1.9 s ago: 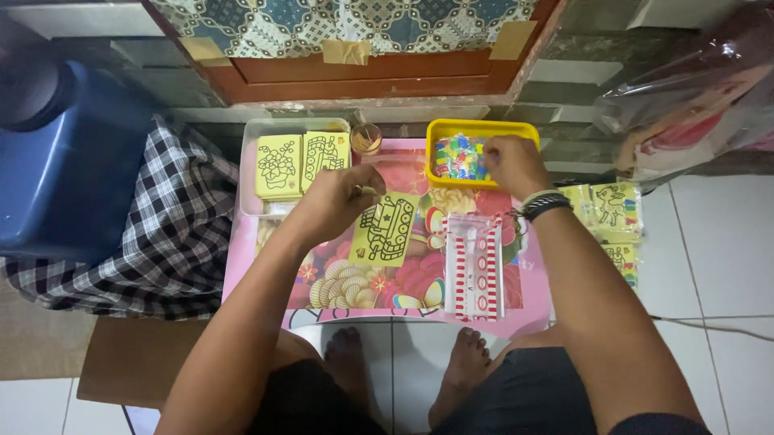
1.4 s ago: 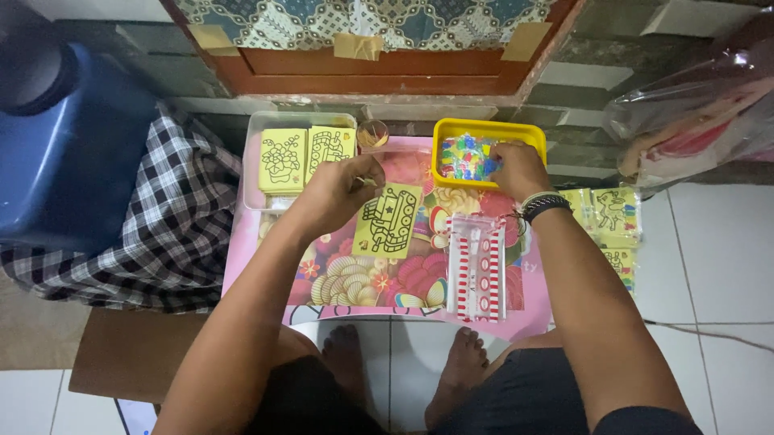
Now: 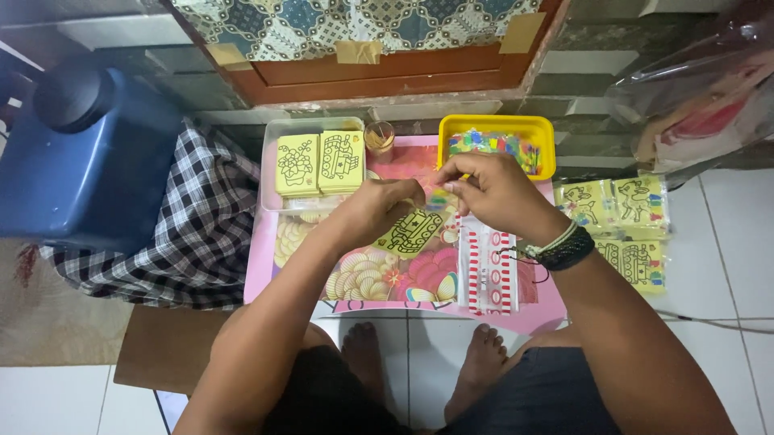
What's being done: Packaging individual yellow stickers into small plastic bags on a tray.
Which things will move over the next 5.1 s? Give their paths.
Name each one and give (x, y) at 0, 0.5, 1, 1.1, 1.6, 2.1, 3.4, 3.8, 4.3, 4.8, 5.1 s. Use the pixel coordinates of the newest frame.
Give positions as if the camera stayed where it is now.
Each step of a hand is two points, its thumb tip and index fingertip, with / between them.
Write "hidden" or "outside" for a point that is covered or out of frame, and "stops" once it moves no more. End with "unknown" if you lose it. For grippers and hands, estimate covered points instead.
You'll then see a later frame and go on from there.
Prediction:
yellow tank sticker in clear bag: (412, 230) (412, 234) (405, 226) (402, 223) (412, 183) (409, 126) (393, 123) (340, 123) (246, 112) (250, 105) (252, 102)
small multicolored packet: (438, 198) (431, 212) (425, 218) (419, 216) (420, 187) (421, 152) (389, 159) (341, 148) (266, 131) stops
left hand: (411, 210)/(416, 206) (411, 214)/(414, 208) (409, 206)/(413, 199) (407, 202)/(410, 194) (416, 200)/(407, 134) (394, 148)/(391, 135) (366, 132)/(372, 134) (319, 128)/(324, 126) (226, 129)/(230, 123) (229, 119)/(235, 116) (232, 115)/(240, 112)
right hand: (456, 186)/(442, 186) (451, 197)/(444, 196) (440, 197)/(429, 194) (438, 192)/(431, 194) (444, 182)/(445, 182) (470, 117)/(464, 118) (449, 131)/(447, 131) (407, 131)/(398, 116) (396, 135)/(393, 129) (391, 135)/(384, 137) (396, 109)/(394, 108)

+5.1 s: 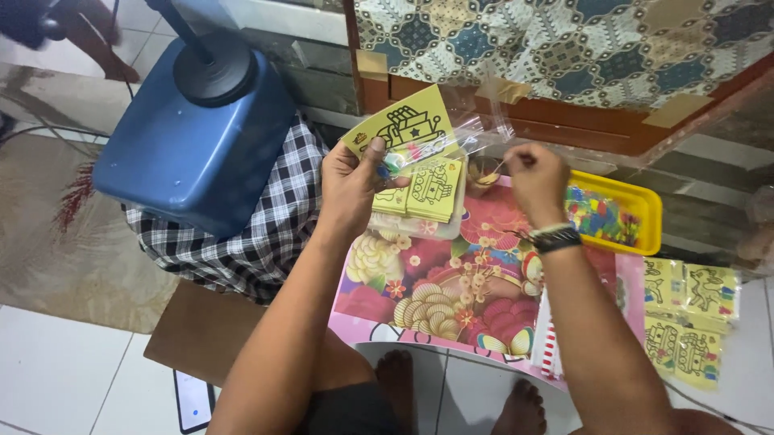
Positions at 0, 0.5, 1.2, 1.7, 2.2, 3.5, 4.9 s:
yellow tank sticker in clear bag: (402, 130) (496, 170) (556, 226) (544, 228) (551, 216) (536, 245) (525, 255)
small multicolored packet: (405, 157) (487, 196) (544, 247) (539, 251) (539, 239) (557, 264) (542, 278)
wooden toothpick: (498, 167) (645, 180) (594, 234) hidden hidden hidden hidden
left hand: (381, 139)/(384, 137) (468, 175)/(475, 173) (524, 218)/(526, 216) (530, 233)/(526, 224) (525, 218)/(520, 210) (541, 223)/(537, 189) (518, 209)/(520, 210)
right hand: (510, 158)/(508, 157) (669, 193)/(678, 181) (599, 239)/(604, 224) (559, 247)/(564, 238) (630, 234)/(563, 219) (573, 237)/(567, 230) (574, 231)/(563, 231)

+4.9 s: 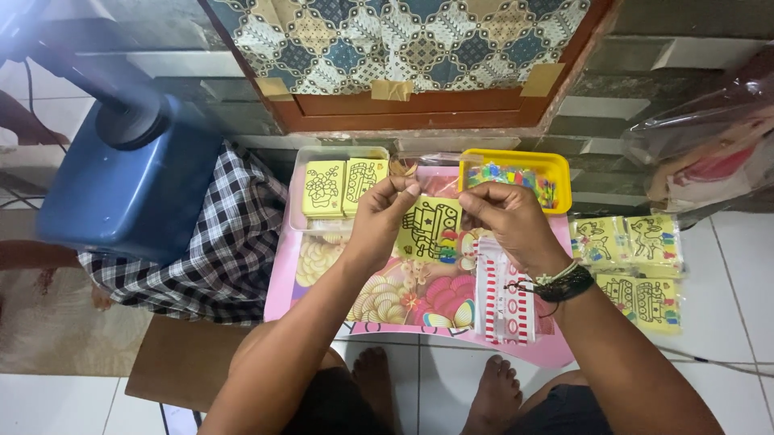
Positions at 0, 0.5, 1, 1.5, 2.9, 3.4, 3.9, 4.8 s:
yellow tank sticker in clear bag: (429, 228) (440, 221) (433, 221) (433, 217) (442, 200) (526, 211) (655, 295) (566, 296)
small multicolored packet: (447, 247) (459, 238) (451, 235) (451, 229) (465, 215) (539, 227) (667, 309) hidden
left hand: (414, 188)/(418, 189) (418, 192)/(391, 137) (429, 203)/(431, 178) (428, 212)/(429, 180) (424, 183)/(418, 176) (470, 195)/(465, 181) (480, 201)/(482, 193) (476, 202)/(476, 196)
right hand: (465, 199)/(459, 201) (476, 188)/(473, 185) (472, 191)/(478, 166) (464, 205)/(464, 182) (468, 193)/(471, 187) (536, 204)/(544, 195) (681, 295)/(674, 292) (580, 290)/(576, 291)

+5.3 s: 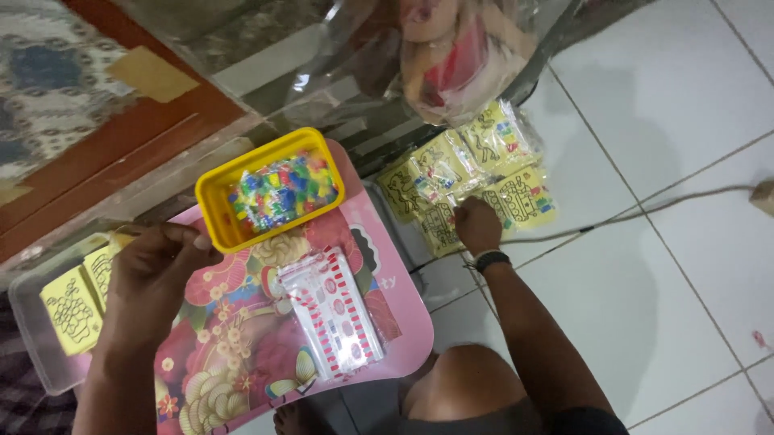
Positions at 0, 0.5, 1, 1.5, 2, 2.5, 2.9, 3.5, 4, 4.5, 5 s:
yellow tank sticker in clear bag: (445, 224) (418, 263) stops
small clear plastic bag: hidden hidden hidden (359, 301) (337, 306) (199, 333) (150, 334) (113, 374) (114, 364) (107, 376) (129, 358)
left hand: (203, 242)/(207, 247) (102, 297)/(100, 286) (70, 352)/(65, 337) (126, 348)/(126, 330) (169, 334)/(173, 317) (211, 341)/(193, 293) (155, 350)/(157, 318) (129, 364)/(125, 350) (86, 343)/(84, 335) (131, 390)/(79, 349) (126, 349)/(89, 309)
right hand: (461, 211)/(462, 215) (343, 186)/(338, 175) (303, 252)/(307, 245) (333, 274)/(327, 253) (316, 250)/(316, 250) (182, 317)/(178, 318) (158, 306)/(156, 302) (104, 344)/(89, 338) (139, 325)/(128, 322) (77, 296)/(138, 308) (160, 361)/(152, 341)

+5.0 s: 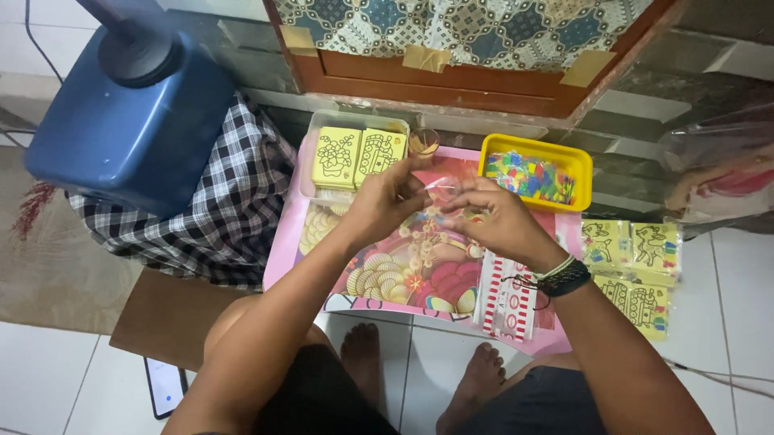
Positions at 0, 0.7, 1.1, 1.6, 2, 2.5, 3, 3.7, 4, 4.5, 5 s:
small clear plastic bag: (435, 211) (424, 217) (321, 187) (284, 169) (284, 175) (306, 181) (430, 222) (447, 229) (438, 235) (438, 230) (440, 227)
yellow grape sticker: (336, 155) (336, 155) (336, 155) (336, 155) (331, 151) (389, 127) (506, 180) (501, 203) (483, 211) (462, 216) (445, 226)
left hand: (425, 205)/(432, 165) (404, 217)/(410, 215) (311, 175)/(322, 173) (281, 169)/(292, 168) (282, 169)/(294, 165) (301, 166)/(305, 159) (422, 212)/(424, 209) (437, 213)/(463, 170) (434, 222)/(451, 183) (443, 220)/(457, 178) (450, 205)/(450, 166)
right hand: (448, 228)/(444, 212) (453, 210)/(446, 198) (399, 185)/(391, 182) (352, 177)/(346, 161) (348, 167)/(350, 168) (413, 143)/(420, 110) (548, 171)/(551, 176) (526, 203)/(520, 189) (510, 210)/(501, 195) (488, 206)/(489, 192) (470, 217)/(468, 207)

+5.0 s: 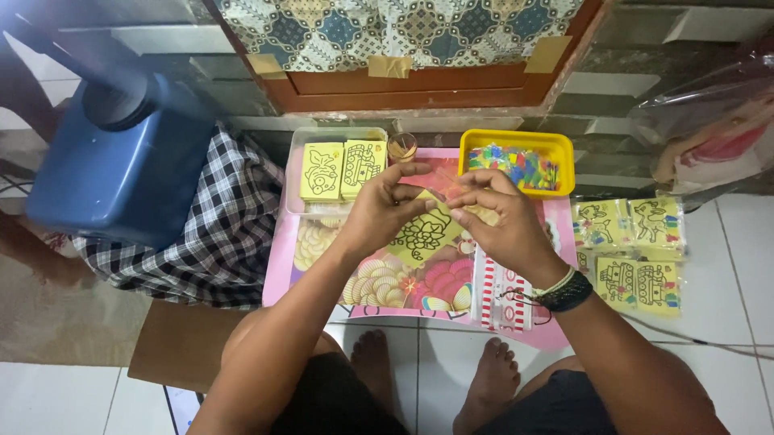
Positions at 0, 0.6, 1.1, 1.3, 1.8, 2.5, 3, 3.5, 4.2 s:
small clear plastic bag: (423, 230) (423, 238) (424, 241) (415, 221) (412, 213) (404, 210) (410, 205) (414, 208) (429, 233)
yellow grape sticker: (426, 228) (423, 240) (423, 249) (413, 230) (411, 220) (402, 219) (409, 214) (413, 216) (428, 239)
small multicolored packet: hidden hidden hidden hidden hidden hidden (539, 157) (555, 135) (460, 208)
left hand: (432, 207)/(429, 168) (424, 221)/(446, 168) (416, 232)/(428, 208) (404, 216)/(414, 191) (400, 207)/(409, 184) (397, 204)/(402, 180) (398, 199)/(407, 172) (409, 203)/(411, 176) (430, 229)/(443, 209)
right hand: (453, 217)/(450, 207) (461, 223)/(456, 214) (451, 232)/(446, 225) (507, 171)/(498, 163) (546, 175)/(544, 171) (548, 175)/(546, 161) (553, 148)/(555, 144) (567, 133)/(568, 125) (478, 206)/(468, 201)

